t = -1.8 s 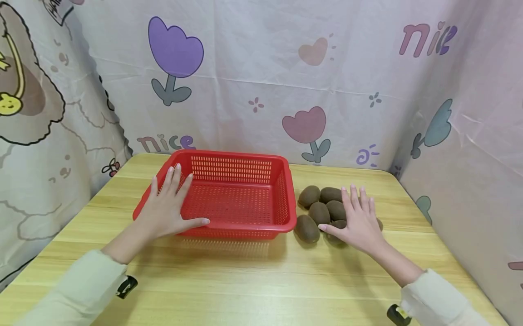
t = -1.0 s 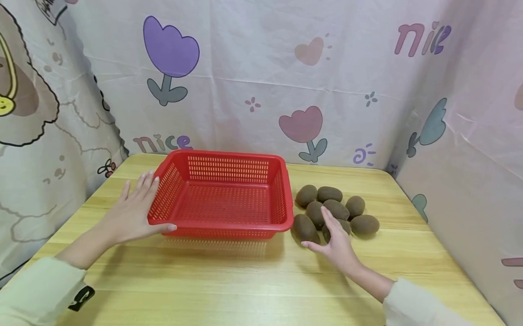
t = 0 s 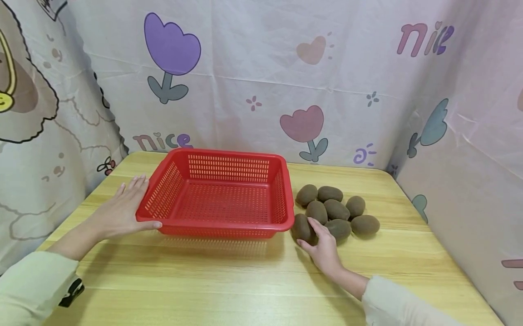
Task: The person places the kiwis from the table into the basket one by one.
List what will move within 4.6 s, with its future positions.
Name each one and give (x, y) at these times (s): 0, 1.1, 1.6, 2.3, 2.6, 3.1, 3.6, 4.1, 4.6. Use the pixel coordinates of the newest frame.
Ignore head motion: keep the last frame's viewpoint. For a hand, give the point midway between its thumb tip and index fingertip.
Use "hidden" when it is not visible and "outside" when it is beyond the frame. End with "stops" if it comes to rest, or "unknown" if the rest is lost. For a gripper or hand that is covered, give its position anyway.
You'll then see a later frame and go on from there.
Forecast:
brown kiwi: (303, 229) (307, 226) (315, 208) (302, 189) (284, 185) (254, 196) (244, 214) (244, 216) (252, 221)
right hand: (299, 231) (304, 228) (314, 210) (299, 190) (281, 186) (249, 198) (238, 215) (238, 215) (249, 194)

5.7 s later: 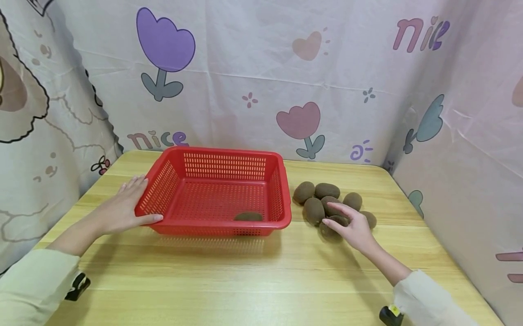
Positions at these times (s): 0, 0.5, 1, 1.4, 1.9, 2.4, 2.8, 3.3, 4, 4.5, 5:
brown kiwi: (332, 228) (333, 228) (334, 230) (331, 231) (330, 219) (315, 196) (285, 189) (251, 193) (248, 205) stops
right hand: (322, 213) (330, 225) (327, 231) (327, 234) (328, 222) (311, 198) (280, 191) (245, 195) (242, 200) (267, 178) (299, 187)

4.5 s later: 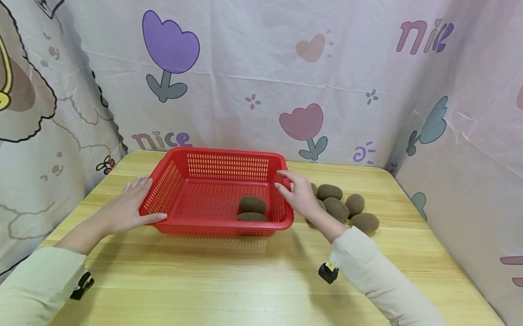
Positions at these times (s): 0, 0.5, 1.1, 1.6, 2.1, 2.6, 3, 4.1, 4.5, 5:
brown kiwi: (315, 214) (316, 212) (316, 211) (316, 212) (315, 213) (316, 199) (307, 182) (261, 187) (263, 192) (266, 191)
right hand: (270, 179) (302, 188) (313, 209) (313, 212) (313, 213) (313, 200) (304, 182) (253, 189) (255, 191) (265, 177)

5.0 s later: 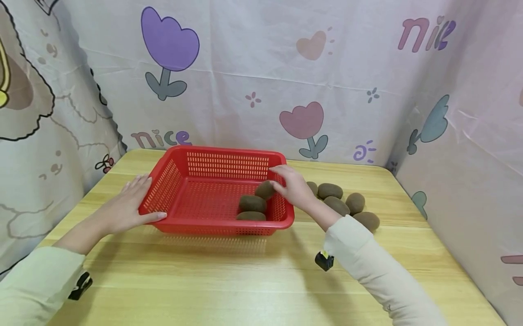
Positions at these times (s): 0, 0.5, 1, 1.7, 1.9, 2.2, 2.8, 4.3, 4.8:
brown kiwi: (337, 206) (337, 206) (336, 207) (334, 207) (334, 207) (333, 208) (329, 211) (310, 185) (276, 184)
right hand: (265, 176) (289, 177) (310, 189) (329, 203) (329, 203) (327, 206) (326, 210) (305, 185) (268, 183)

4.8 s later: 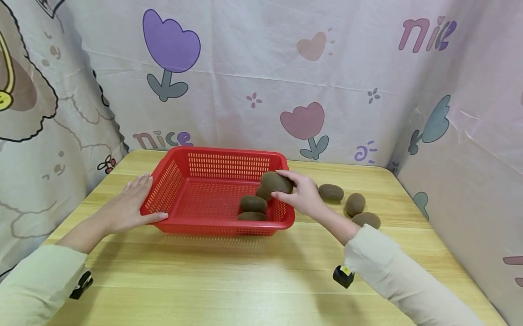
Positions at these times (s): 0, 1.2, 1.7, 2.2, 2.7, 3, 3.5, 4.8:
brown kiwi: (276, 185) (217, 210) (219, 215) stops
right hand: (269, 183) (208, 210) (211, 212) (240, 182) (288, 173) (299, 180) (304, 189) (304, 190)

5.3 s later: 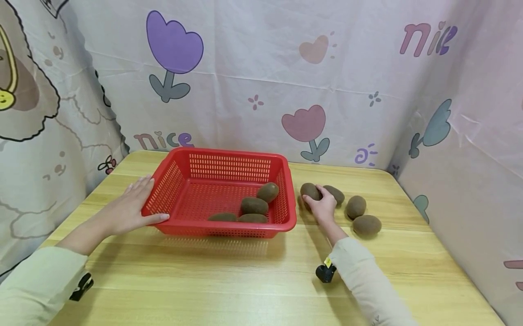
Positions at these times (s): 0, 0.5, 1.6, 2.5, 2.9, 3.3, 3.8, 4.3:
brown kiwi: (311, 193) (310, 186) (284, 176) (229, 197) (229, 202) (244, 187) stops
right hand: (306, 191) (306, 183) (277, 173) (218, 195) (218, 197) (232, 185) (264, 176) (301, 174)

